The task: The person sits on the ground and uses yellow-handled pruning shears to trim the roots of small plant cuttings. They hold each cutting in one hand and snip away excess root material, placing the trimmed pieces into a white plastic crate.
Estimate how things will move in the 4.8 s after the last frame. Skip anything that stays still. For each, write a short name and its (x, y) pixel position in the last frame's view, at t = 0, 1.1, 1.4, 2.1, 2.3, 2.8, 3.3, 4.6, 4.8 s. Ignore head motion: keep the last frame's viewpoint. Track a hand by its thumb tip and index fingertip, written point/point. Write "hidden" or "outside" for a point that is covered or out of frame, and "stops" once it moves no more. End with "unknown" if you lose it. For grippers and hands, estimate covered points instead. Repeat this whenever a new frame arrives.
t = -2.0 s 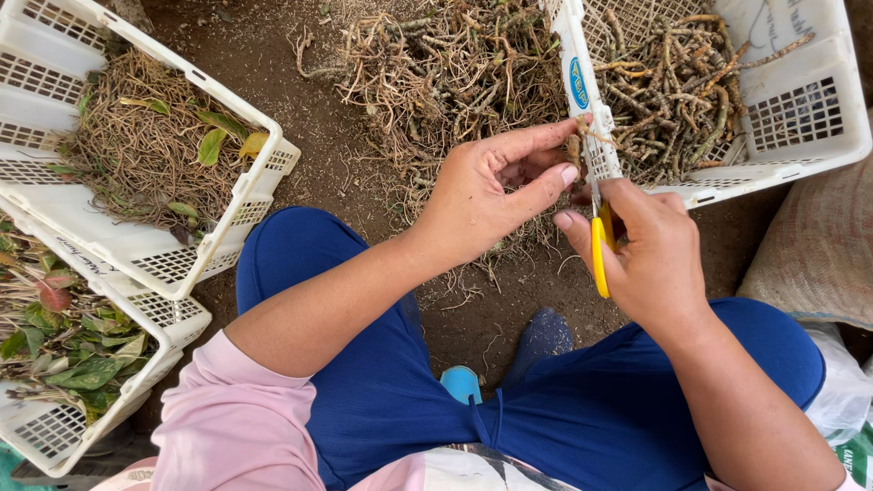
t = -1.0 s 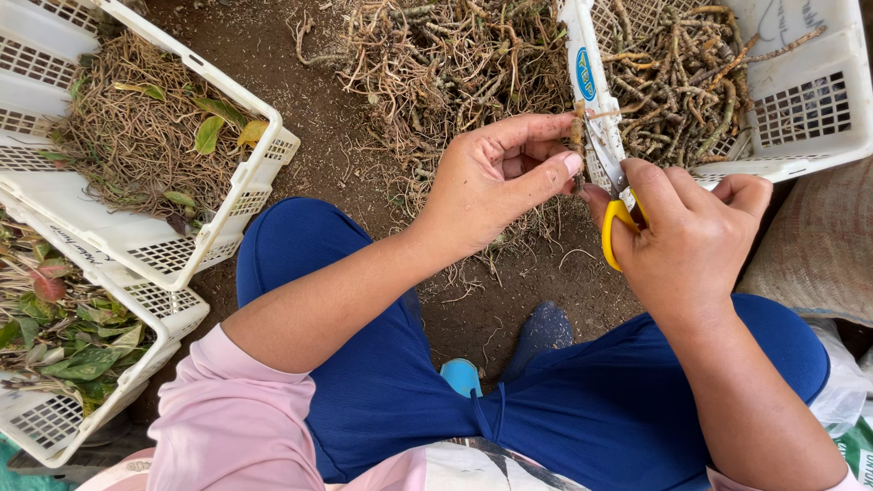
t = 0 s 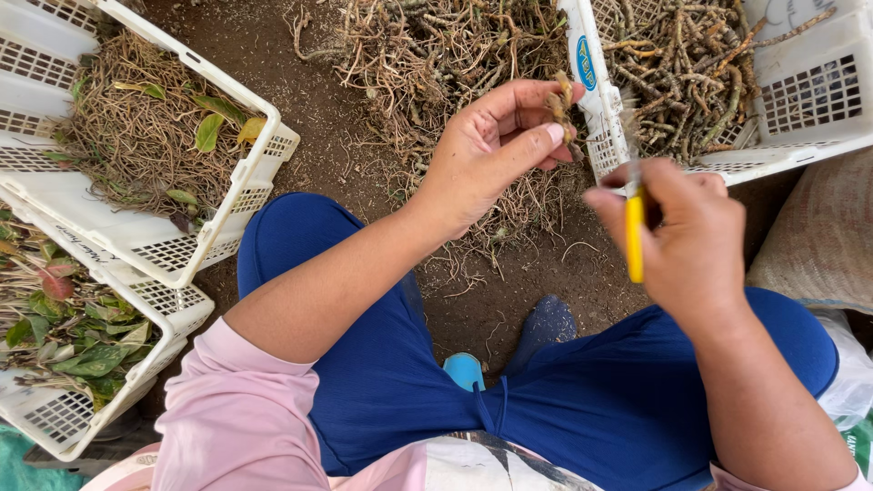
yellow-handled scissors: (634, 195) (740, 175) (718, 173) (654, 139) (649, 138) (649, 138) (706, 120) (579, 193) (580, 191)
slender yellowish stem cutting: hidden hidden hidden (551, 81) (556, 146) (582, 182) (553, 116) (549, 119) (545, 115)
left hand: (554, 133)/(569, 99) (520, 60)/(496, 62) (518, 56)/(511, 64) (542, 129)/(563, 137) (564, 183)/(583, 191) (549, 189)/(553, 178) (539, 157)/(543, 150) (544, 150)/(541, 144) (543, 149)/(540, 139)
right hand: (593, 193)/(618, 182) (702, 171)/(696, 169) (679, 176)/(676, 172) (615, 142)/(614, 120) (613, 141)/(601, 135) (618, 148)/(613, 151) (669, 114)/(654, 128) (544, 199)/(592, 212) (546, 198)/(584, 204)

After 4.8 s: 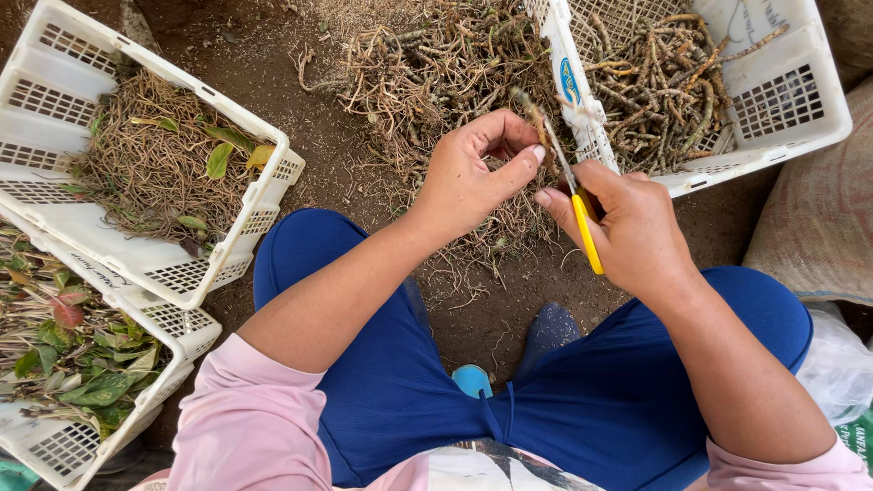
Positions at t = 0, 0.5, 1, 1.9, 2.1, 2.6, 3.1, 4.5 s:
yellow-handled scissors: (574, 192) (581, 192) (583, 194) (610, 157) (602, 156) (607, 167) (607, 168) (589, 194)
slender yellowish stem cutting: (537, 125) (549, 117) (555, 126) (552, 120) (566, 131) (527, 103) (552, 128) (514, 85)
left hand: (537, 155)/(534, 148) (538, 154)/(543, 146) (542, 152)/(547, 144) (548, 158)/(543, 147) (554, 179)/(546, 162) (538, 138)/(532, 135) (545, 162)/(538, 159) (523, 109)/(514, 107)
right hand: (543, 200)/(579, 204) (545, 202)/(566, 201) (550, 203)/(563, 210) (575, 163)/(576, 152) (567, 162)/(570, 155) (575, 174)/(606, 154) (598, 171)/(616, 156) (558, 217)/(573, 197)

